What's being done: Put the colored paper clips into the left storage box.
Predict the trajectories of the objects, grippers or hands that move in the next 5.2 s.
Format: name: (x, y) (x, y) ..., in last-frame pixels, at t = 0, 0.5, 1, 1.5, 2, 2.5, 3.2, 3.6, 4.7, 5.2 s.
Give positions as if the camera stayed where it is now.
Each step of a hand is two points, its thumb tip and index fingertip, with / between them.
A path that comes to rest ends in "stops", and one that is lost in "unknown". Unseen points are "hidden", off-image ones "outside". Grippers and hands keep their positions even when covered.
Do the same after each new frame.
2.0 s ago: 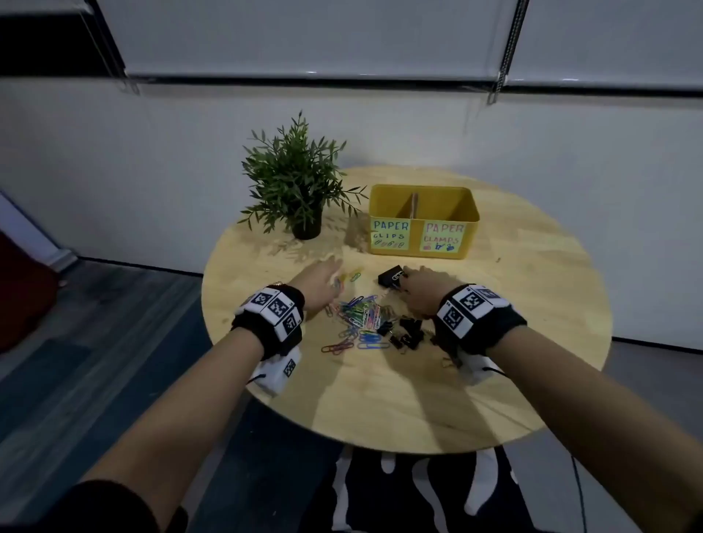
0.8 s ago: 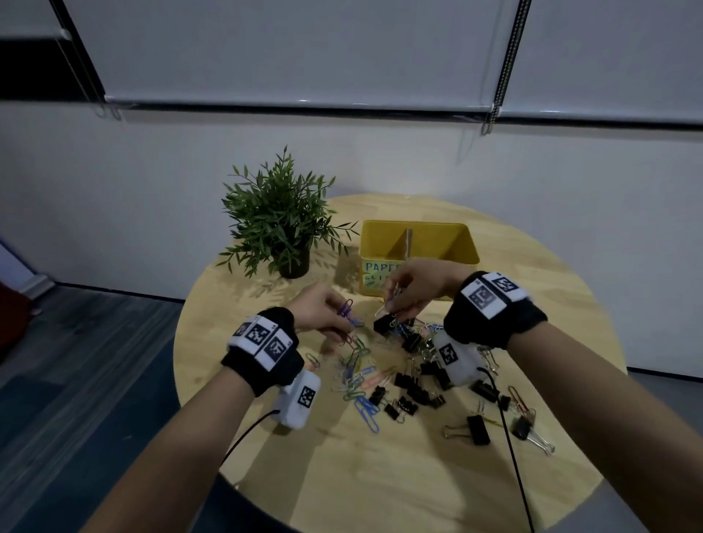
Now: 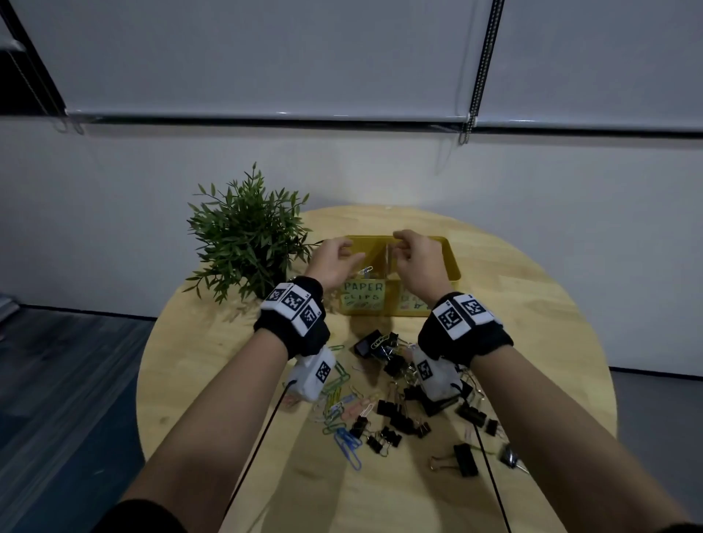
large black binder clip: (368, 344) (368, 344) (353, 335) (337, 324) (311, 331) stops
large bunch of colored paper clips: (341, 409) (341, 409) (341, 409) (341, 409) (341, 409) (359, 414) (358, 424) (347, 411) (358, 278) hidden
left hand: (363, 256)/(349, 242) (357, 344)/(373, 326) (349, 347)/(372, 329) (338, 343)/(346, 312) (301, 341)/(315, 322) (362, 419)/(363, 374) (357, 448)/(362, 377) (345, 456)/(339, 379) (347, 286)/(341, 283) (365, 260)/(345, 249)
right hand: (400, 247)/(396, 233) (388, 370)/(402, 348) (415, 358)/(398, 339) (399, 372)/(373, 343) (361, 375)/(355, 350) (417, 400)/(398, 360) (402, 404)/(388, 359) (356, 470)/(364, 379) (368, 267)/(375, 270) (404, 246)/(401, 230)

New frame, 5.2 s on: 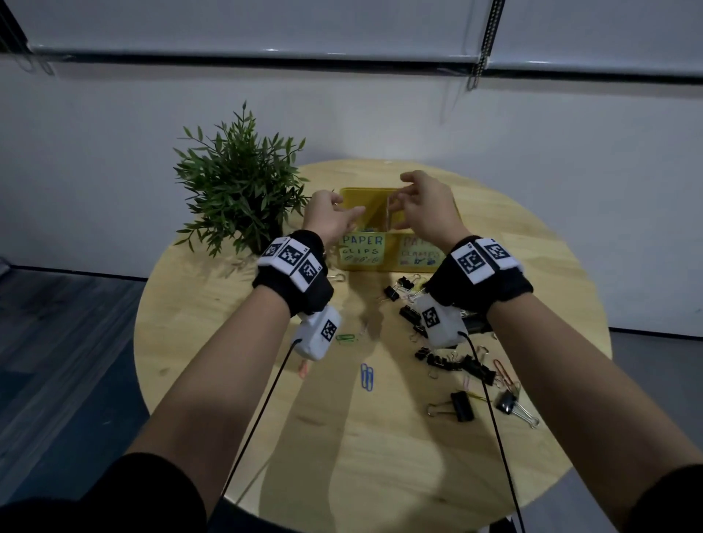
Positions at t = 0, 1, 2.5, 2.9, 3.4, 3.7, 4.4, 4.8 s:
left hand: (362, 210)/(341, 200) (363, 318)/(378, 292) (379, 323)/(370, 282) (390, 362)/(383, 320) (323, 346)/(317, 314) (321, 334)/(314, 316) (305, 343)/(317, 300) (336, 374)/(327, 324)
right hand: (404, 195)/(401, 179) (443, 321)/(442, 296) (420, 376)/(407, 335) (417, 326)/(412, 287) (363, 353)/(356, 315) (354, 316)/(339, 293) (362, 353)/(340, 322) (362, 302)/(350, 281)

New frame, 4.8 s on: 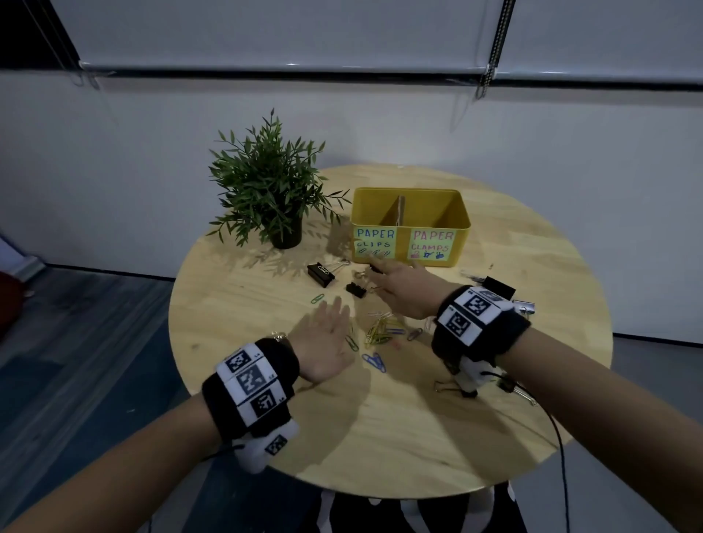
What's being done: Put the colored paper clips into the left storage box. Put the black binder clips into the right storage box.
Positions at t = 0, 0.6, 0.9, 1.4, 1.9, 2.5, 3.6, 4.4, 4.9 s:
bunch of colored paper clips: (380, 335) (394, 348) (394, 347) (394, 344) (395, 341) (391, 340) (376, 339) (392, 245) hidden
left hand: (353, 353)/(345, 309) (405, 405)/(390, 325) (432, 361)/(436, 307) (435, 345)/(445, 300) (474, 432)/(499, 380) (398, 400)/(407, 351) (377, 371)/(365, 325) (368, 344)/(360, 335) (366, 316)/(368, 312)
right hand: (377, 289)/(366, 271) (418, 376)/(413, 334) (489, 343)/(485, 335) (516, 396)/(506, 360) (545, 376)/(523, 328) (510, 417)/(494, 363) (390, 379)/(389, 315) (393, 250)/(396, 253) (389, 206)/(382, 185)

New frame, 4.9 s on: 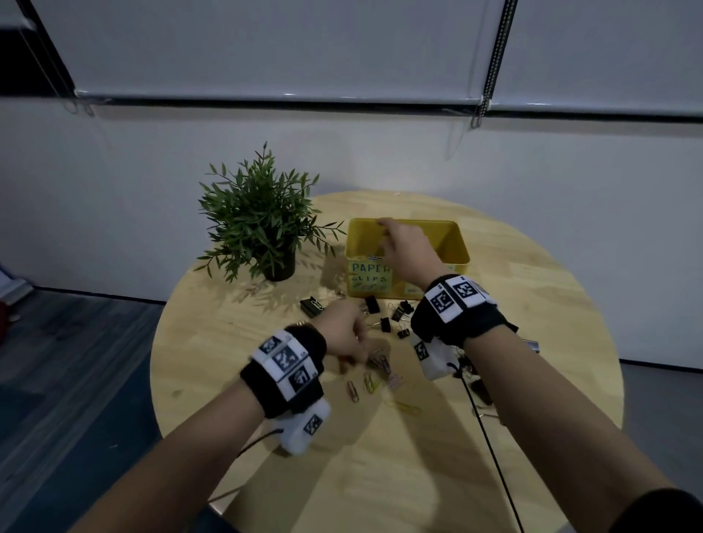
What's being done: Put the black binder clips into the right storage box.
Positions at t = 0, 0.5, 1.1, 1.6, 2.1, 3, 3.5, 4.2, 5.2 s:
large black binder clip: (492, 365) (492, 365) (492, 365) (492, 365) (484, 399) (501, 382) (510, 373) stops
bunch of colored paper clips: hidden (378, 382) (378, 382) (398, 392) hidden hidden (409, 414) stops
left hand: (362, 359)/(364, 355) (372, 241)/(366, 236) (354, 320)/(351, 340) (390, 435)/(375, 371) (462, 376)/(485, 349) (428, 395)/(449, 371) (397, 396)/(408, 363) (440, 352)/(450, 319) (444, 342)/(481, 321)
right hand: (386, 241)/(379, 218) (420, 263)/(411, 254) (416, 379)/(390, 347) (430, 421)/(416, 367) (490, 437)/(483, 380) (519, 362)/(526, 346) (470, 329)/(476, 308) (466, 398)/(456, 351) (528, 323)/(528, 317)

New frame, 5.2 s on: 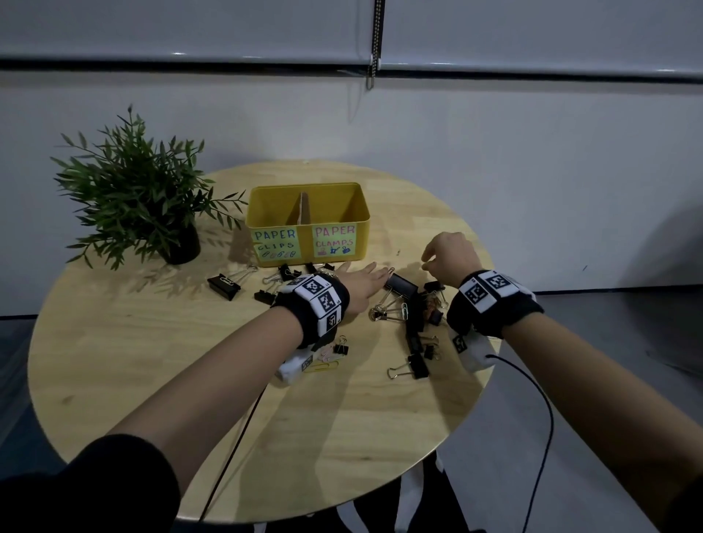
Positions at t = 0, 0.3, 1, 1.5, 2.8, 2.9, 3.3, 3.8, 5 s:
bunch of colored paper clips: (323, 358) (323, 358) (323, 358) (323, 358) (285, 342) (284, 341) (269, 287) (258, 201) hidden
left hand: (354, 295)/(386, 271) (341, 308)/(369, 286) (269, 333)/(280, 316) (255, 347)/(265, 333) (293, 350)/(284, 342) (292, 349)/(280, 340) (278, 297)/(272, 298) (256, 198)/(249, 214) (227, 339)/(249, 301)
right hand: (424, 266)/(424, 261) (389, 294)/(406, 260) (354, 318)/(346, 319) (356, 323)/(333, 313) (306, 351)/(305, 338) (306, 349)/(301, 336) (292, 284)/(293, 281) (288, 212)/(289, 195) (324, 340)/(285, 326)

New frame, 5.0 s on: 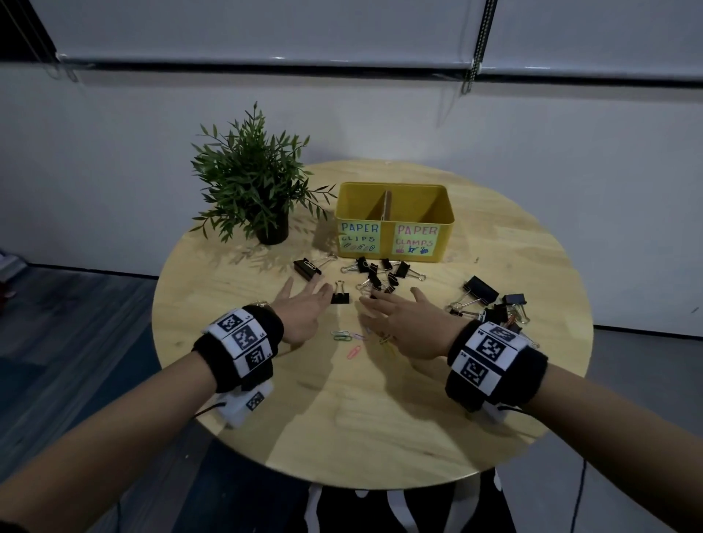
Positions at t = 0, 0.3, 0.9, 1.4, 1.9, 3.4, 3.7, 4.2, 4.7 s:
large black binder clip: (306, 268) (313, 269) (310, 284) (305, 277) stops
large black binder clip: (480, 290) (480, 290) (480, 290) (480, 290) (480, 290) (455, 292) (450, 292) (450, 271) (457, 269)
large black binder clip: hidden hidden hidden hidden (492, 319) (454, 317) (444, 306) (452, 287) (453, 292)
shiny binder clip: (514, 299) (514, 299) (514, 299) (514, 299) (514, 299) (515, 290) (527, 303) stops
left hand: (308, 317)/(329, 286) (317, 275)/(307, 242) (318, 302)/(322, 262) (311, 270)/(305, 266) (340, 343)/(340, 313) (439, 320)/(432, 304) (428, 311)/(428, 311) (436, 287)/(430, 290) (418, 319)/(458, 321)
right hand: (397, 334)/(361, 314) (372, 311)/(353, 299) (378, 300)/(367, 291) (345, 325)/(328, 302) (395, 353)/(375, 324) (502, 301)/(512, 286) (530, 298)/(531, 286) (514, 336)/(499, 335) (486, 393)/(473, 360)

